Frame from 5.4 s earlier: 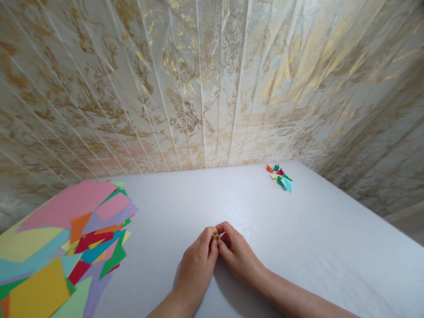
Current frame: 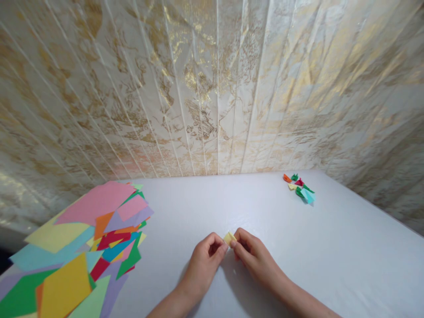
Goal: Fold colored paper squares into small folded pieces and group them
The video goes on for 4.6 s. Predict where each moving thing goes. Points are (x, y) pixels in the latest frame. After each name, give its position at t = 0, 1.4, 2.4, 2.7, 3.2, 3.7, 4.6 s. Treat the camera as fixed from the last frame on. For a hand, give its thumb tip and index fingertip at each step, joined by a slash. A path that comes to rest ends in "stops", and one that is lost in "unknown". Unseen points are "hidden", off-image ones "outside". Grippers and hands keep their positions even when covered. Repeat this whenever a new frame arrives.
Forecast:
small yellow folded paper: (229, 238) (226, 243) (228, 243) (229, 251) stops

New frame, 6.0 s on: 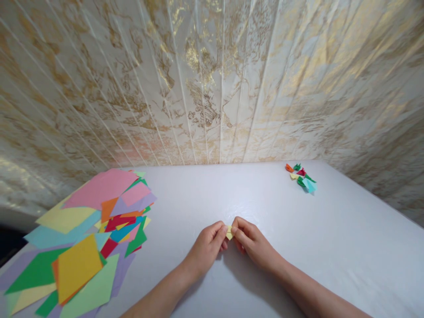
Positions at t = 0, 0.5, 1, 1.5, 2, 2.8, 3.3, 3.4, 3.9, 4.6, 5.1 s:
left hand: (229, 225)/(226, 243) (232, 232)/(232, 229) (228, 228)/(231, 226) (229, 230)/(229, 229) (234, 232)/(233, 231) (230, 231)/(228, 235) (231, 232)/(228, 236) (230, 232)/(228, 236) (229, 231)/(226, 235) (228, 231)/(227, 246) (227, 231)/(227, 249)
right hand: (231, 227)/(237, 239) (236, 237)/(233, 238) (236, 238)/(228, 239) (233, 238)/(229, 242) (229, 229)/(235, 234) (231, 230)/(233, 235) (231, 232)/(235, 237) (231, 232)/(235, 236) (230, 232)/(237, 242) (229, 235)/(237, 244) (231, 234)/(234, 244)

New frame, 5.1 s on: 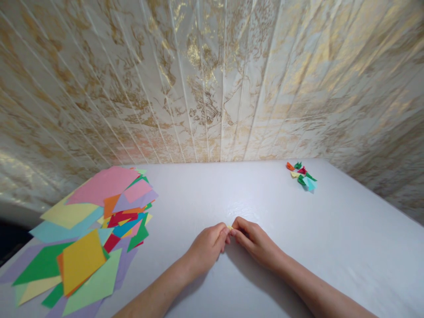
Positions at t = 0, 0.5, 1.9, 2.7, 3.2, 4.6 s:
left hand: (228, 227)/(228, 245) (227, 231)/(229, 246) (226, 229)/(227, 228) (225, 235)/(229, 237) (223, 235)/(227, 237) (215, 235)/(219, 234)
right hand: (231, 231)/(234, 240) (231, 231)/(236, 242) (235, 230)/(233, 236) (233, 235)/(231, 237) (233, 234)/(230, 236) (245, 231)/(240, 233)

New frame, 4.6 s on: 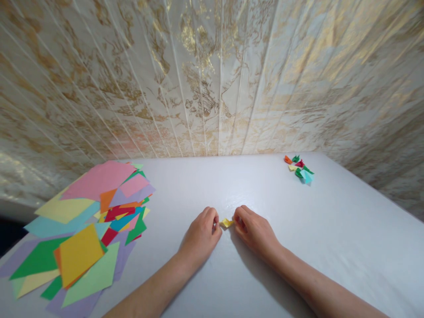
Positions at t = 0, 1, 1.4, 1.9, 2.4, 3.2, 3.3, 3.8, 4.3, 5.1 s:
left hand: (213, 227)/(216, 227) (220, 225)/(224, 227) (219, 224)/(223, 228) (221, 225)/(222, 229) (219, 225)/(221, 229) (216, 224)/(220, 228) (216, 224)/(220, 228) (212, 225)/(219, 228) (208, 218)/(218, 210) (215, 229)/(225, 227)
right hand: (242, 223)/(237, 226) (241, 222)/(233, 222) (232, 224)/(226, 226) (230, 222)/(228, 226) (230, 223)/(228, 227) (229, 223)/(228, 225) (230, 222)/(228, 225) (233, 224)/(232, 229) (231, 229)/(225, 232) (235, 227)/(227, 227)

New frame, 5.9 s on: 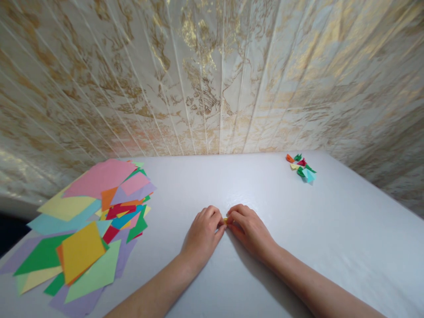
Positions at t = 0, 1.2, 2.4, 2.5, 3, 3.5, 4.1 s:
left hand: (223, 225)/(224, 228) (220, 221)/(220, 224) (216, 216)/(221, 217) (215, 216)/(221, 215) (221, 221)/(226, 220) (221, 222)/(225, 222) (217, 218)/(219, 219)
right hand: (232, 225)/(228, 227) (234, 226)/(227, 228) (235, 219)/(229, 217) (236, 219)/(230, 217) (239, 222)/(230, 220) (234, 225)/(229, 227) (237, 229)/(228, 225)

